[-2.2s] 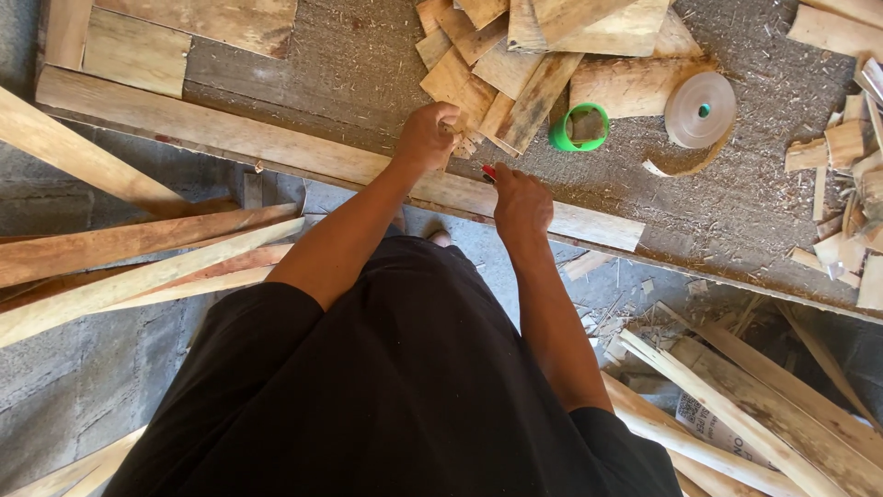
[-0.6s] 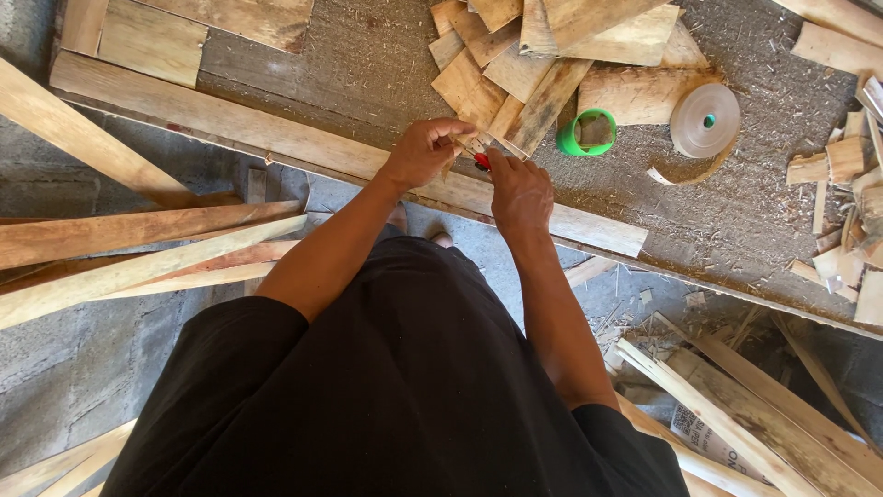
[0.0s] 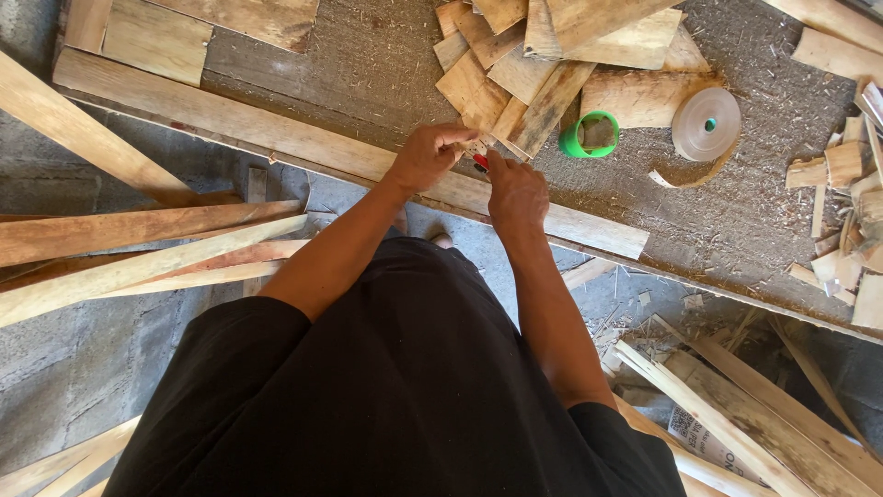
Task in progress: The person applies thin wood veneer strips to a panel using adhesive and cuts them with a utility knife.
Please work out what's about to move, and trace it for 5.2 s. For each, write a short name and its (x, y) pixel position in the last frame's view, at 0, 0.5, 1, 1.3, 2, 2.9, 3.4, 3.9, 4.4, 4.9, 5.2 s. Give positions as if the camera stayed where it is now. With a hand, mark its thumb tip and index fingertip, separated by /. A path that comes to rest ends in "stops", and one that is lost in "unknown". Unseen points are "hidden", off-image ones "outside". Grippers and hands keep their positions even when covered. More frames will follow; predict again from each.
red utility knife: (480, 162) (489, 171) (500, 175) (498, 172) (502, 171) (479, 160) (477, 159) (477, 159) (487, 166) (527, 189) (618, 193)
left hand: (459, 150)/(477, 132) (461, 143)/(470, 108) (452, 136)/(459, 106) (456, 136)/(462, 107) (457, 133)/(457, 124) (457, 149)/(468, 131) (455, 150)/(467, 128) (454, 153)/(469, 130) (469, 152)/(479, 128) (461, 131)/(467, 117) (459, 127)/(468, 114)
right hand: (495, 175)/(491, 154) (499, 185)/(499, 177) (509, 189)/(509, 177) (504, 188)/(505, 169) (505, 184)/(510, 163) (488, 172)/(488, 152) (489, 169)/(486, 151) (488, 171)/(485, 152) (502, 180)/(498, 170) (531, 201)/(531, 189) (614, 198)/(611, 190)

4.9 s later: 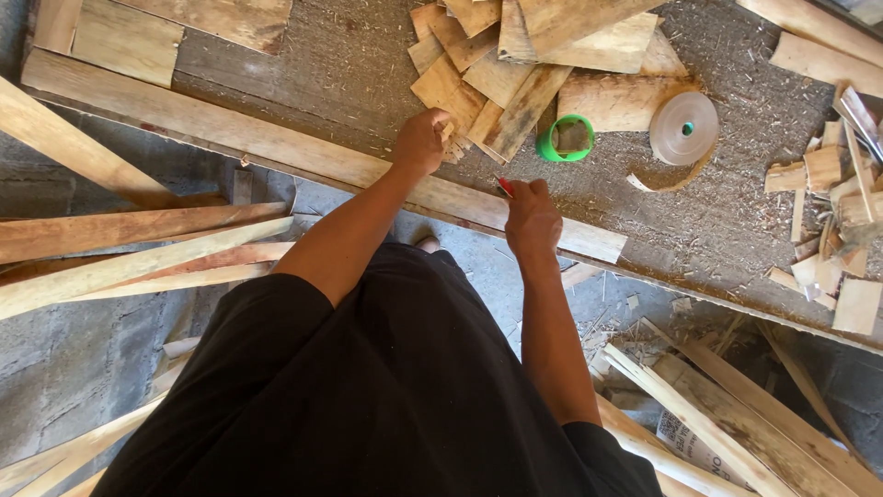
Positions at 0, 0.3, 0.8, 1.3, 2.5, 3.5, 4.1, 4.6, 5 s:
red utility knife: (506, 188) (596, 191) (614, 170) hidden (630, 188) stops
green plastic cup with sponge: (567, 139) (567, 139) (567, 139) (567, 139) (453, 46) outside outside stops
folded brown paper tape strip: (448, 135) (455, 141) (439, 151) stops
small piece of brown paper tape: hidden hidden hidden hidden hidden hidden hidden (463, 152) (436, 116)
left hand: (443, 132)/(449, 119) (440, 128)/(449, 116) (418, 148)/(421, 120) (374, 187)/(376, 167) (197, 108)/(141, 87) (183, 69)/(130, 40) (338, 125)/(323, 78) (365, 146)/(357, 96) (405, 110)/(405, 105)
right hand: (511, 199)/(510, 188) (592, 197)/(590, 189) (606, 177)/(617, 170) (610, 150)/(628, 143) (444, 69)/outside (373, 21)/outside (502, 157)/(499, 152) (457, 152)/(461, 150) (437, 121)/(442, 111)

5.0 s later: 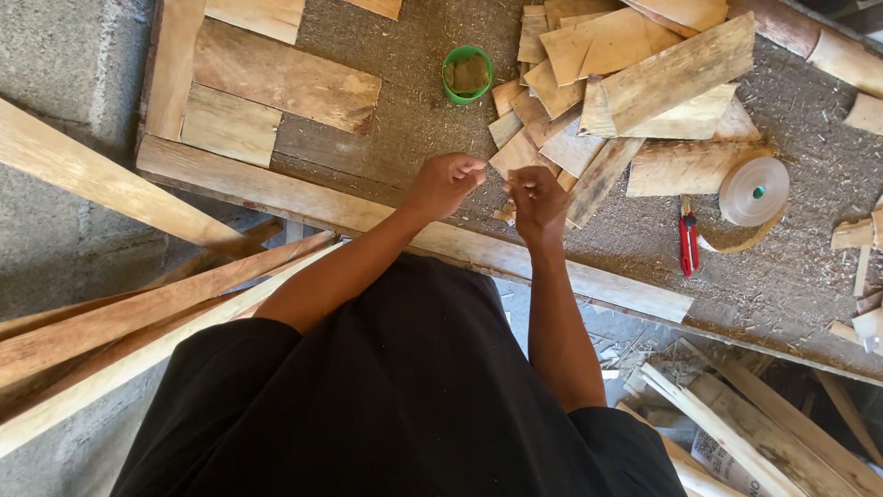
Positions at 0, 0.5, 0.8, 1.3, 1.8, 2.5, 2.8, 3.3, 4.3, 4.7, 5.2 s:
small piece of brown paper tape: (509, 179) (485, 156) (472, 142) (475, 89) (470, 80) (483, 88) (484, 79) (481, 88) (476, 88) (476, 89) (422, 77)
left hand: (483, 176)/(479, 168) (478, 147)/(478, 146) (471, 138)/(467, 135) (467, 84)/(465, 82) (475, 82)/(440, 74) (476, 79)/(439, 67) (469, 61)/(461, 56) (473, 87)/(467, 90) (463, 84)/(460, 83) (464, 82)/(460, 79) (417, 78)/(418, 80)
right hand: (510, 184)/(516, 176) (502, 157)/(498, 150) (479, 143)/(478, 141) (479, 90)/(482, 88) (480, 83)/(499, 67) (493, 85)/(512, 71) (499, 79)/(513, 62) (501, 82)/(512, 58) (490, 79)/(497, 77) (489, 83)/(499, 77) (432, 71)/(439, 63)

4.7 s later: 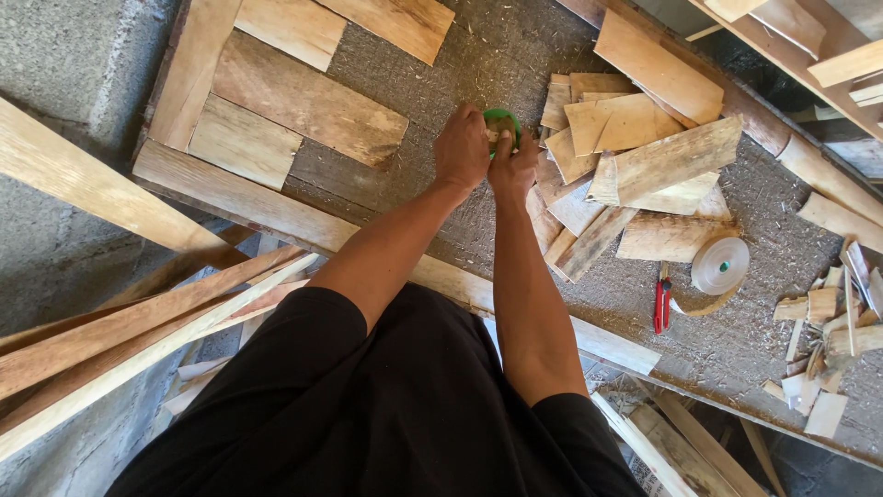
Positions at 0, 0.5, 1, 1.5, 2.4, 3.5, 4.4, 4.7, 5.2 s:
small piece of brown paper tape: (493, 135) (446, 123) (319, 160) (234, 173) (139, 184) (167, 168) (144, 177) (130, 184) (137, 174)
left hand: (484, 130)/(480, 125) (439, 120)/(440, 122) (307, 157)/(311, 161) (196, 208)/(186, 205) (200, 222)/(157, 212) (191, 220)/(138, 195) (200, 218)/(158, 189) (203, 212)/(165, 193) (201, 217)/(147, 187)
right hand: (506, 131)/(514, 125) (459, 121)/(466, 114) (322, 148)/(327, 150) (227, 161)/(230, 164) (138, 171)/(142, 168) (156, 164)/(172, 148) (137, 165)/(155, 162) (117, 176)/(140, 154) (126, 157)/(141, 145)

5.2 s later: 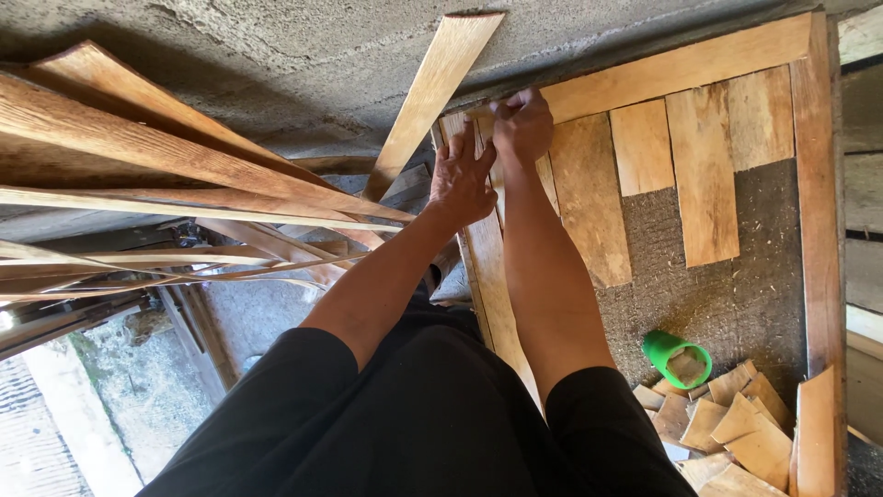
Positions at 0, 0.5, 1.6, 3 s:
left hand: (488, 190)/(487, 138) (483, 189)/(487, 135) (481, 191)/(467, 127) (493, 177)/(466, 120)
right hand: (492, 101)/(510, 108) (485, 100)/(509, 106) (485, 105)/(507, 108) (511, 109)/(517, 110)

